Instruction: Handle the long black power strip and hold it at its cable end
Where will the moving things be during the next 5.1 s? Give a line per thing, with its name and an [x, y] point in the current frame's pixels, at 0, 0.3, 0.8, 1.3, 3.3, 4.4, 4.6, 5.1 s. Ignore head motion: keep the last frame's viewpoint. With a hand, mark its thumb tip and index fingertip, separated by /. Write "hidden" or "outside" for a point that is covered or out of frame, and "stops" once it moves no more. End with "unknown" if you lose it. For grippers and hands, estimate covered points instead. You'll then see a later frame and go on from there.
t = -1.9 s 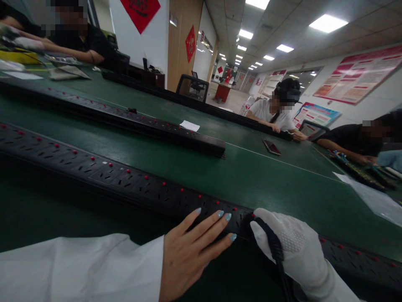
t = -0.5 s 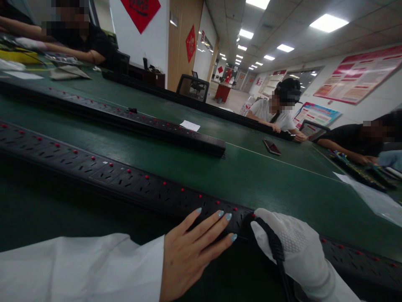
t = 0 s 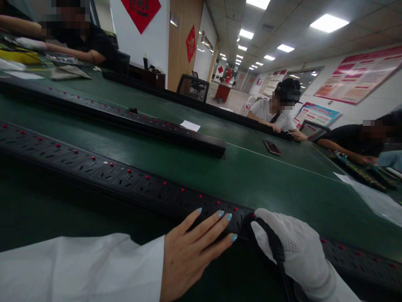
black power plug with cable: [259, 229] [259, 229] [260, 230] [259, 229] [343, 226] [277, 213] [247, 224] [274, 210]
right hand: [257, 223]/[258, 215] [257, 222]/[258, 215] [257, 224]/[259, 216] [257, 223]/[258, 215] [333, 221]/[329, 198] [262, 208]/[264, 198] [242, 214]/[245, 210] [258, 205]/[259, 200]

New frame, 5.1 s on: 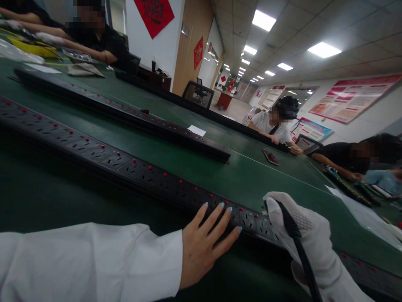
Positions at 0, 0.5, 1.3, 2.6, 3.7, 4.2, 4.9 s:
black power plug with cable: [278, 211] [262, 218] [251, 220] [248, 219] [250, 223] [264, 228] [262, 225]
left hand: [221, 251]/[240, 229] [221, 252]/[240, 229] [222, 252]/[240, 230] [219, 252]/[240, 229] [218, 252]/[240, 229] [218, 254]/[239, 228] [225, 243]/[239, 228]
right hand: [265, 205]/[265, 201] [257, 212]/[258, 211] [246, 213]/[247, 210] [247, 215]/[246, 205] [245, 216]/[249, 212] [260, 222]/[264, 217] [263, 223]/[265, 216]

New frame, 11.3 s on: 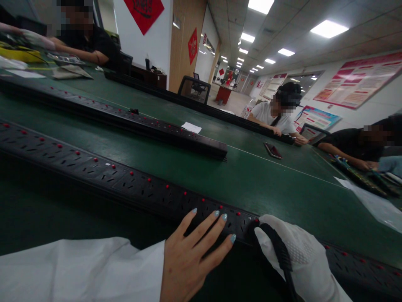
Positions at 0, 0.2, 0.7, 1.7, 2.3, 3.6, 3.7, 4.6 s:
black power plug with cable: [261, 232] [261, 232] [261, 232] [261, 231] [263, 233] [266, 228] [269, 226] [252, 221]
left hand: [215, 257]/[234, 238] [214, 259]/[234, 238] [214, 257]/[233, 237] [215, 259]/[234, 238] [211, 264]/[234, 238] stops
right hand: [262, 232]/[264, 221] [261, 232]/[264, 221] [263, 232]/[265, 221] [261, 232]/[265, 221] [260, 230]/[263, 221] [263, 230]/[263, 218] [263, 226]/[262, 215] [248, 220]/[249, 206]

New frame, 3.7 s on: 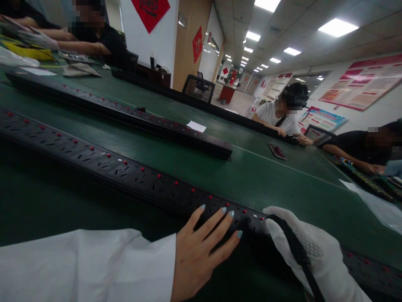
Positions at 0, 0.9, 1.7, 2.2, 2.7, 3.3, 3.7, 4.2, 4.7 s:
black power plug with cable: [276, 224] [259, 219] [256, 219] [254, 218] [252, 219] [261, 222] [260, 221] [253, 223] [251, 222]
right hand: [271, 224]/[269, 213] [256, 218]/[256, 205] [252, 213]/[253, 202] [251, 215]/[254, 203] [252, 219]/[256, 205] [260, 222]/[260, 209] [258, 220]/[258, 211] [251, 221]/[257, 209] [245, 214]/[249, 207]

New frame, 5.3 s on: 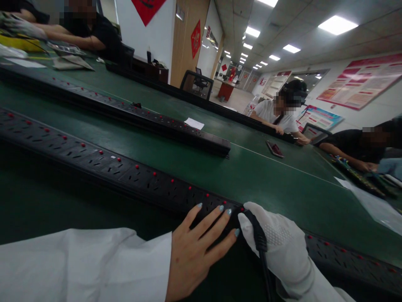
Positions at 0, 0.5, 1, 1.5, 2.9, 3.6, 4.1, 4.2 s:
left hand: [214, 254]/[238, 233] [222, 247]/[237, 230] stops

